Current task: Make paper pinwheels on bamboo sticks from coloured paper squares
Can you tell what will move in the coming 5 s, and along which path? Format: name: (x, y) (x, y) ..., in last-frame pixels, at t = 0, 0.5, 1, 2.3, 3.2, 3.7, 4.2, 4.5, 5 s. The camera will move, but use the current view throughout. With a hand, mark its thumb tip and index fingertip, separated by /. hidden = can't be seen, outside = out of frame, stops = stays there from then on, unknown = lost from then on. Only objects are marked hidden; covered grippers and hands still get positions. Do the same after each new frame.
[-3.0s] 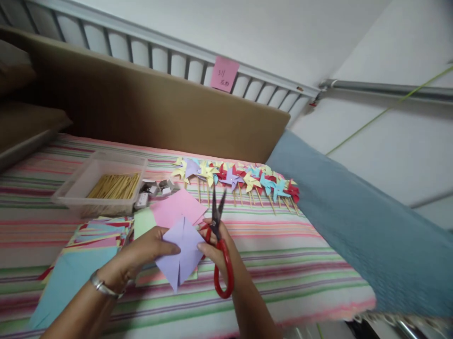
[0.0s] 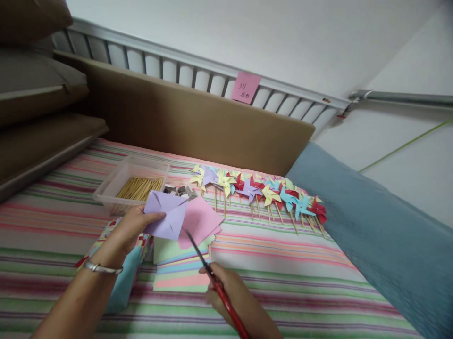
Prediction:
purple paper square: (166, 216) (207, 265) (196, 235) (177, 222) (197, 252) (210, 250) (184, 225) (174, 219) (177, 223)
red-handled scissors: (214, 281) (234, 251) (229, 250) (207, 280) (245, 258) (240, 251) (215, 262) (209, 279) (208, 280)
left hand: (169, 213)/(167, 210) (210, 259)/(209, 259) (200, 232)/(200, 227) (181, 220)/(179, 216) (198, 251)/(197, 250) (209, 242)/(212, 242) (188, 223)/(186, 220) (178, 219)/(176, 216) (180, 221)/(179, 218)
right hand: (211, 292)/(200, 276) (221, 257)/(221, 237) (214, 247)/(218, 233) (191, 286)/(190, 277) (232, 263)/(231, 243) (227, 253)/(229, 238) (201, 265)/(201, 250) (194, 284)/(191, 276) (195, 285)/(192, 279)

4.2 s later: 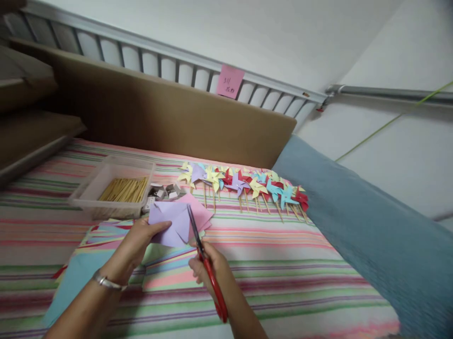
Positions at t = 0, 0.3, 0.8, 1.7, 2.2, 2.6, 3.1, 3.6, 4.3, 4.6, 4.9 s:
purple paper square: (171, 224) (159, 219) (162, 223) (163, 223) (182, 255) (202, 245) (173, 224) (162, 219) (165, 222) stops
red-handled scissors: (203, 257) (196, 274) (196, 276) (195, 276) (223, 258) (231, 244) (210, 256) (198, 273) stops
left hand: (174, 222)/(173, 219) (163, 218)/(162, 215) (166, 220)/(165, 217) (166, 222)/(165, 217) (183, 253)/(184, 252) (193, 238)/(194, 242) (176, 224)/(175, 221) (164, 219)/(164, 216) (168, 222)/(168, 221) stops
right hand: (189, 261)/(189, 247) (182, 281)/(180, 274) (183, 282)/(180, 276) (181, 283)/(179, 278) (210, 263)/(209, 238) (217, 245)/(220, 230) (195, 256)/(196, 245) (184, 281)/(183, 276) (183, 281)/(182, 277) stops

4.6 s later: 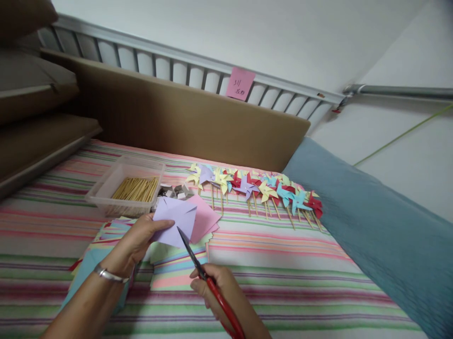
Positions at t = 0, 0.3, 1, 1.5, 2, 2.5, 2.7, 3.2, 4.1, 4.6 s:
purple paper square: (174, 222) (173, 222) (170, 216) (202, 259) (203, 268) (203, 268) (209, 264) (194, 244) (193, 238) (197, 244)
red-handled scissors: (205, 277) (204, 277) (237, 262) (249, 267) stops
left hand: (178, 222)/(177, 220) (177, 222)/(176, 221) (172, 215)/(172, 213) (202, 260)/(203, 259) (204, 267)/(206, 265) (203, 268)/(205, 267) (207, 263)/(209, 258) (192, 225)/(200, 235) (196, 238)/(195, 240) (201, 242)/(199, 248)
right hand: (190, 282)/(189, 280) (189, 283)/(189, 282) (243, 269)/(235, 249) (215, 242)/(215, 229) (205, 249)/(203, 242) (207, 247)/(209, 238) (211, 243)/(213, 246) (210, 260)/(196, 262) (197, 257)/(197, 260) (202, 252)/(203, 257)

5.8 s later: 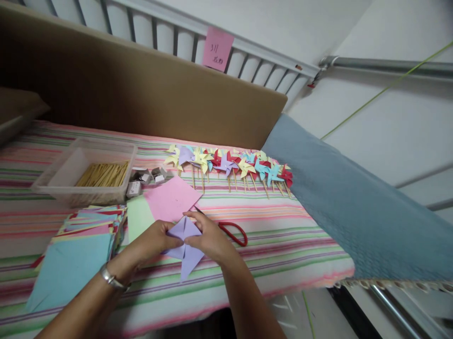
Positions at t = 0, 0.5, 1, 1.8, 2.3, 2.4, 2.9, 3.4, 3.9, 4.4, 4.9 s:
purple paper square: (186, 244) (188, 221) (183, 220) (163, 211) (170, 213) (172, 214) (176, 220) stops
left hand: (185, 244)/(188, 242) (184, 217)/(186, 215) (185, 219)/(185, 218) (165, 209)/(165, 209) (171, 214)/(169, 215) (174, 217)/(172, 217) (178, 222)/(175, 224) (179, 223)/(177, 224) (177, 219)/(169, 228) (179, 223)/(175, 228) (178, 224)/(177, 226)
right hand: (188, 243)/(182, 214) (194, 218)/(199, 200) (187, 218)/(193, 201) (185, 228)/(169, 226) (179, 227)/(174, 227) (179, 225)/(176, 226) (182, 225)/(179, 228) (183, 225)/(181, 228) (183, 225)/(181, 227) (183, 226)/(181, 228) (186, 224)/(182, 223)

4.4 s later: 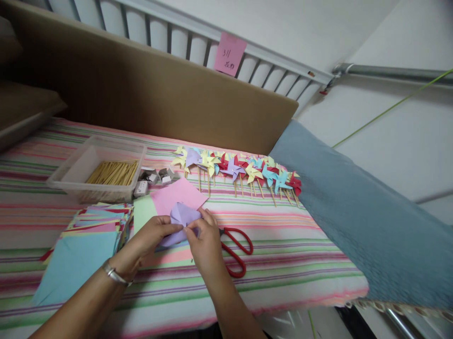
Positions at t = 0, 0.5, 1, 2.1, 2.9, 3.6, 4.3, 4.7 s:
purple paper square: (182, 224) (183, 223) (184, 227) (188, 221) (170, 214) (181, 222) (181, 224) (186, 238)
left hand: (185, 226)/(181, 230) (185, 227)/(183, 228) (185, 227)/(179, 230) (190, 222)/(190, 222) (172, 212)/(169, 214) (184, 222)/(177, 226) (185, 226)/(183, 226) (188, 242)/(185, 244)
right hand: (189, 229)/(187, 231) (192, 227)/(188, 226) (194, 228)/(192, 223) (190, 221)/(196, 206) (191, 233)/(179, 227) (187, 227)/(185, 231) (190, 227)/(188, 228) (194, 240)/(188, 216)

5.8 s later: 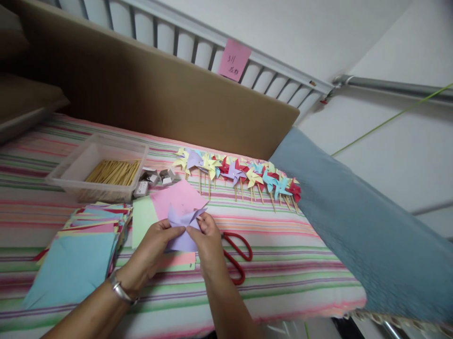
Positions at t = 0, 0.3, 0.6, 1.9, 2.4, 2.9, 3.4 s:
purple paper square: (185, 227) (172, 221) (167, 217) (176, 225) (179, 229) (179, 230) (178, 225)
left hand: (188, 227)/(185, 226) (175, 219)/(173, 218) (168, 216)/(166, 216) (179, 226)/(173, 226) (182, 229)/(179, 230) (183, 231)/(179, 232) (181, 226)/(177, 226)
right hand: (189, 226)/(194, 211) (189, 229)/(191, 214) (184, 245)/(175, 225) (186, 231)/(183, 234) (185, 232)/(184, 236) (188, 232)/(184, 235) (192, 229)/(192, 226)

